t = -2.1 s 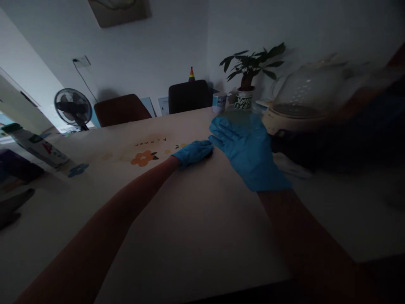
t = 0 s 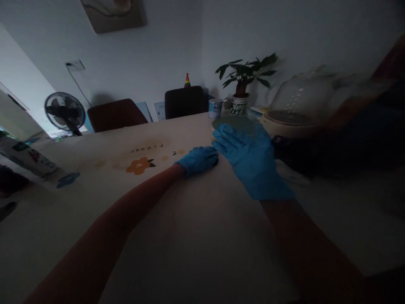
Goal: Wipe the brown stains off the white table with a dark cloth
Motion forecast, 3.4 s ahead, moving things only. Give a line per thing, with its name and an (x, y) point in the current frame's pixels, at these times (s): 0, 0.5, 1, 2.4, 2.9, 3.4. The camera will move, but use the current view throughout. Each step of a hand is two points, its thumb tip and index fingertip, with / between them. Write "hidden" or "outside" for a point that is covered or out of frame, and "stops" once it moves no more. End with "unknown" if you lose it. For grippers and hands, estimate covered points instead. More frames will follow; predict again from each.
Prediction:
dark cleaning cloth: (211, 163) (194, 191) (224, 170) (186, 147) (149, 154) (126, 154)
left hand: (215, 156)/(217, 159) (197, 193)/(206, 190) (230, 164)/(236, 159) (181, 131)/(182, 129) unknown
right hand: (258, 120)/(230, 120) (246, 129)/(218, 126) (229, 136)/(204, 136) (188, 128)/(166, 135) (138, 116)/(124, 132) (113, 146)/(106, 150)

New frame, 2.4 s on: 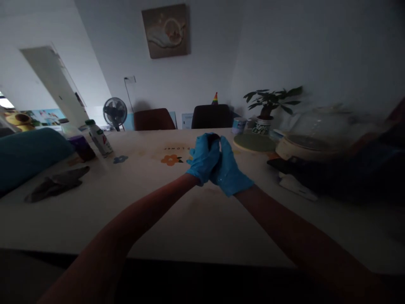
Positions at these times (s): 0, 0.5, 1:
dark cleaning cloth: (214, 150) (187, 150) (168, 148)
right hand: (218, 137)/(200, 139) (186, 124)/(174, 133) (159, 141)/(156, 143)

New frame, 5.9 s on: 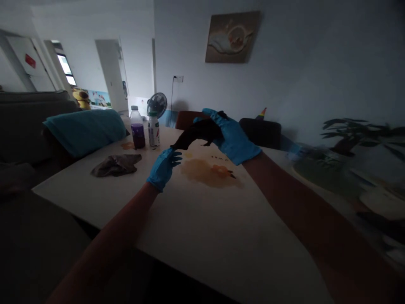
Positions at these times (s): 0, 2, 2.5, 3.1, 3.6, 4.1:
dark cleaning cloth: (199, 133) (334, 176) (306, 210) (278, 242) (266, 259) (283, 258)
left hand: (173, 148)/(176, 149) (181, 160)/(182, 161) (181, 160)/(182, 162) (182, 162)/(183, 164) (182, 165)/(185, 166) (189, 169)/(187, 169)
right hand: (215, 103)/(204, 103) (369, 121)/(324, 134) unknown

